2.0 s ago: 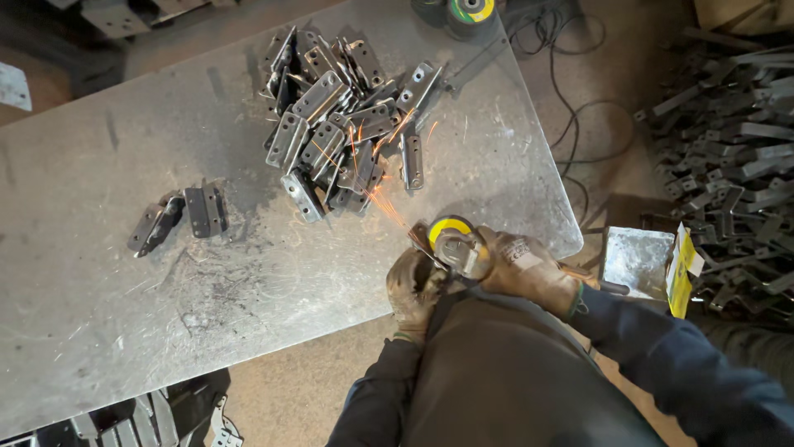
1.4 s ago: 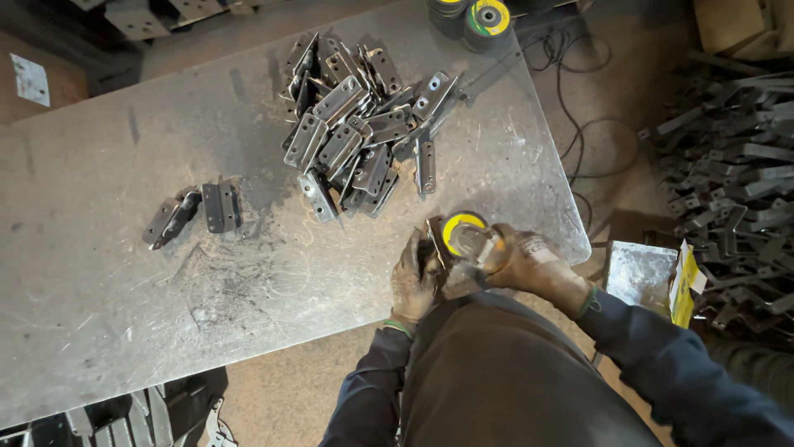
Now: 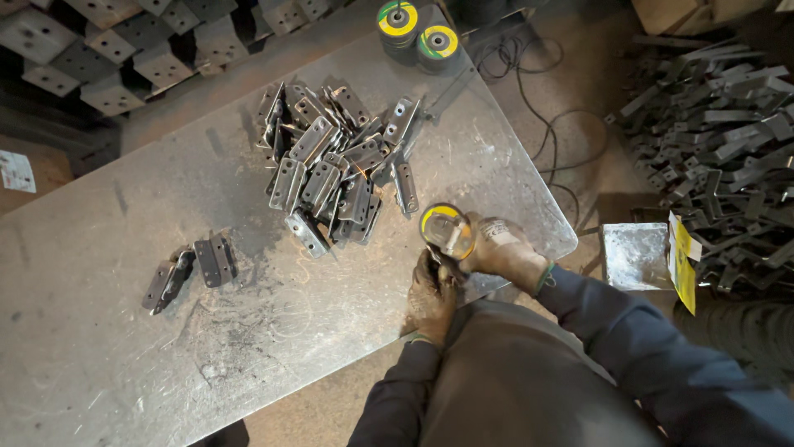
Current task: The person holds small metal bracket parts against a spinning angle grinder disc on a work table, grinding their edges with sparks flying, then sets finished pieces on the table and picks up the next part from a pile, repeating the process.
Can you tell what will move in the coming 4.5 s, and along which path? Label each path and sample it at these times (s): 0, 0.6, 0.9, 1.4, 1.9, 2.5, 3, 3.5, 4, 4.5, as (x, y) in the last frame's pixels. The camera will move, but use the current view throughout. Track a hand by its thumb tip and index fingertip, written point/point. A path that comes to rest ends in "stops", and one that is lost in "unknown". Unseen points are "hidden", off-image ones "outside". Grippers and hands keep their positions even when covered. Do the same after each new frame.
angle grinder with yellow disc: (454, 237) (459, 241) (466, 257) (491, 276) (487, 264) (507, 224) (549, 256) (544, 256) (596, 245) (624, 245)
small metal bracket with holes: (442, 263) (440, 265) (434, 260) (441, 258) (444, 254) (449, 260) (434, 272) (447, 267) (454, 248) (470, 237)
left hand: (446, 269)/(425, 250) (439, 263)/(428, 253) (432, 259)/(425, 249) (434, 255)/(427, 254) (442, 255)/(431, 248) (450, 284)/(434, 271) (416, 275)/(416, 269) (436, 286)/(419, 260) (445, 248)/(426, 230) (465, 249)/(463, 220)
right hand: (464, 265)/(470, 226) (467, 272)/(476, 231) (481, 291)/(481, 245) (505, 308)/(504, 266) (502, 299)/(499, 252) (511, 258)/(523, 218) (544, 289)/(557, 245) (538, 295)/(536, 243) (580, 280)/(584, 239) (608, 282)/(604, 239)

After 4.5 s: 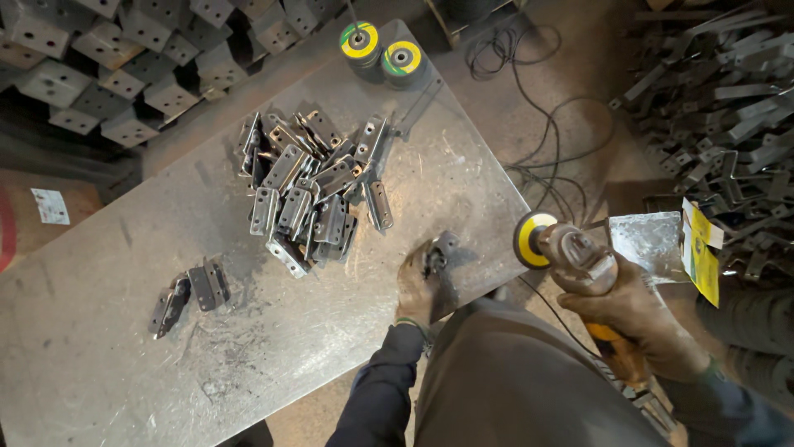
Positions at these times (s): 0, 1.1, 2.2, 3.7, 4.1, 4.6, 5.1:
angle grinder with yellow disc: (578, 261) (529, 286) (536, 282) (518, 279) (533, 283) (509, 294) (528, 287)
small metal bracket with holes: (439, 255) (447, 300) (409, 287) (419, 290) (412, 298) (439, 304) (449, 301)
left hand: (435, 267)/(432, 237) (435, 309)/(432, 286) (396, 293)/(391, 275) (400, 292)/(398, 282) (399, 308)/(389, 299) (439, 303)/(439, 291) (436, 313)/(433, 287)
right hand: (561, 300)/(561, 255) (528, 328)/(513, 286) (532, 320)/(525, 283) (514, 316)/(515, 273) (524, 317)/(537, 274) (514, 332)/(514, 274) (525, 327)/(518, 289)

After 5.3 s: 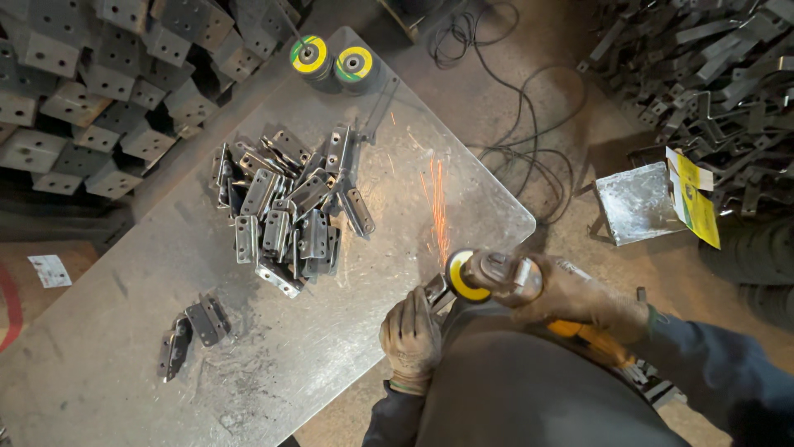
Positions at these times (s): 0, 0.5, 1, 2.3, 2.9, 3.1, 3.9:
angle grinder with yellow disc: (509, 277) (512, 277) (517, 272) (518, 260) (507, 264) (496, 269) (516, 258)
small metal bracket with holes: (435, 293) (406, 297) (406, 294) (409, 281) (435, 284) (442, 298) (445, 309)
left hand: (425, 310)/(416, 287) (405, 297)/(398, 282) (409, 307)/(416, 296) (415, 280)/(397, 271) (434, 290)/(432, 282) (439, 305)/(438, 278) (448, 310)/(452, 300)
right hand: (511, 317)/(497, 280) (517, 318)/(497, 272) (515, 310)/(504, 279) (515, 299)/(512, 254) (510, 305)/(502, 252) (504, 310)/(490, 257) (519, 295)/(493, 256)

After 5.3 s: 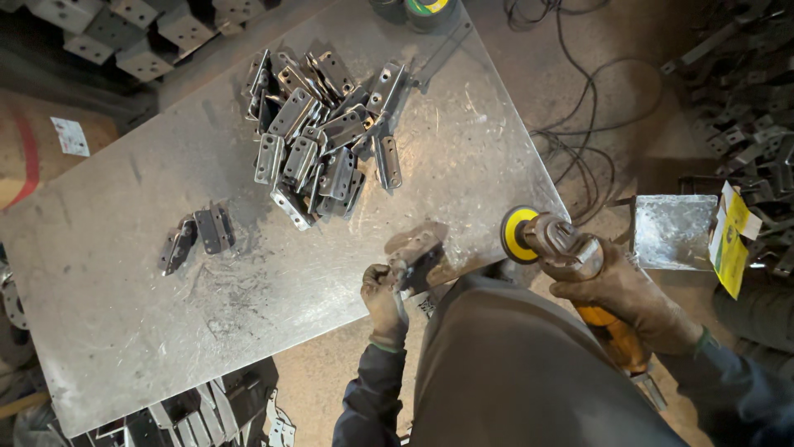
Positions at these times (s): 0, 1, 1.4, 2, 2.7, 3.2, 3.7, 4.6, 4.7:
angle grinder with yellow disc: (566, 250) (546, 257) (562, 242) (567, 243) (571, 245) (587, 237) (561, 258) (566, 228) (554, 231)
small metal bracket with holes: (418, 263) (470, 260) (472, 269) (479, 289) (482, 295) (466, 304) (466, 301) (480, 301) (481, 296)
left hand: (394, 268)/(388, 264) (472, 286)/(473, 259) (471, 282)/(463, 271) (469, 291)/(475, 290) (465, 303)/(468, 283) (450, 302)/(450, 292) (459, 318)/(463, 304) (449, 293)/(466, 280) (453, 289)/(469, 274)
right hand: (555, 290)/(544, 252) (557, 293)/(552, 227) (569, 285)/(545, 243) (577, 290)/(545, 244) (587, 290)/(554, 258) (602, 275)/(564, 243) (588, 298)/(554, 242) (575, 271)/(539, 224) (558, 272)/(535, 220)

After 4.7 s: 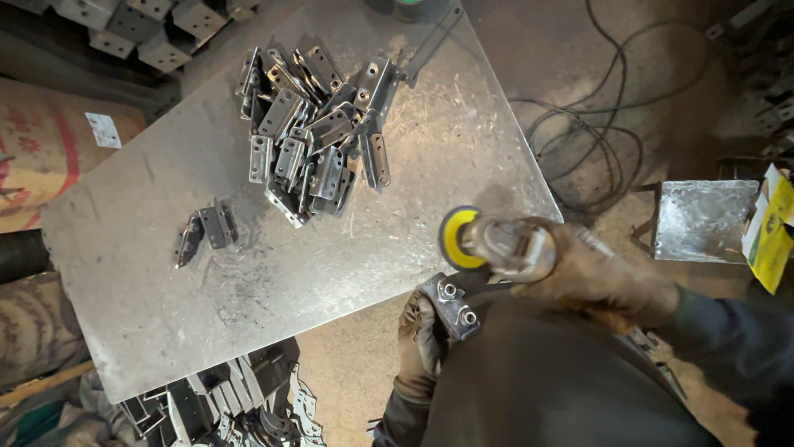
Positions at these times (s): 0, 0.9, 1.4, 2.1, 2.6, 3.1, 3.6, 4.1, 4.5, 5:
angle grinder with yellow disc: (516, 248) (488, 265) (509, 253) (515, 254) (537, 248) (548, 246) (517, 253) (523, 262) (546, 246) (522, 238)
small metal bracket with holes: (450, 305) (460, 306) (449, 305) (447, 303) (440, 304) (431, 286) (443, 292) (424, 275) (424, 300) (396, 300)
left hand: (420, 298)/(441, 281) (434, 297)/(453, 294) (431, 302)/(443, 294) (418, 303)/(433, 298) (409, 291)/(424, 288) (412, 316)/(410, 305) (429, 315)/(422, 312) (421, 312)/(424, 310) (385, 306)/(393, 301) (347, 298)/(352, 293)
right hand: (513, 295)/(501, 234) (503, 307)/(487, 242) (515, 295)/(519, 228) (521, 302)/(496, 241) (538, 294)/(516, 255) (545, 292)/(521, 249) (521, 293)/(513, 237) (527, 302)/(521, 244) (540, 288)/(529, 247) (509, 279)/(516, 245)

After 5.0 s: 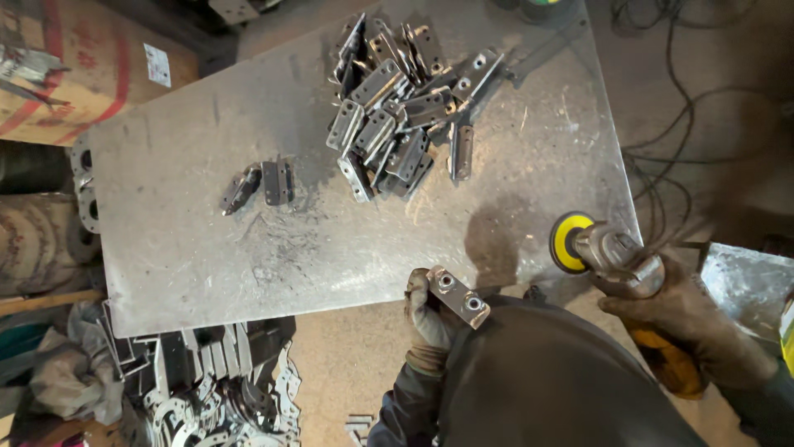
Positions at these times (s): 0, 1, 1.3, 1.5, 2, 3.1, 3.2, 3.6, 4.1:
angle grinder with yellow disc: (623, 263) (587, 214) (550, 186) (531, 192) (516, 204) (440, 190) (454, 193) (480, 214) (492, 246)
small metal bracket with holes: (458, 297) (378, 116) stops
left hand: (422, 283)/(426, 279) (518, 280)/(527, 246) (590, 298)/(586, 254) (555, 267)/(577, 237) (587, 298)/(576, 269) (455, 241)/(476, 233) (465, 287)/(480, 261) (466, 320)/(474, 280) (369, 243)/(365, 225)
right hand: (603, 300)/(610, 269) (569, 250)/(578, 217) (530, 230)/(533, 190) (534, 268)/(547, 218) (560, 294)/(551, 233) (444, 249)/(455, 206) (445, 235)/(459, 200) (460, 246)/(470, 211) (463, 280)/(485, 230)

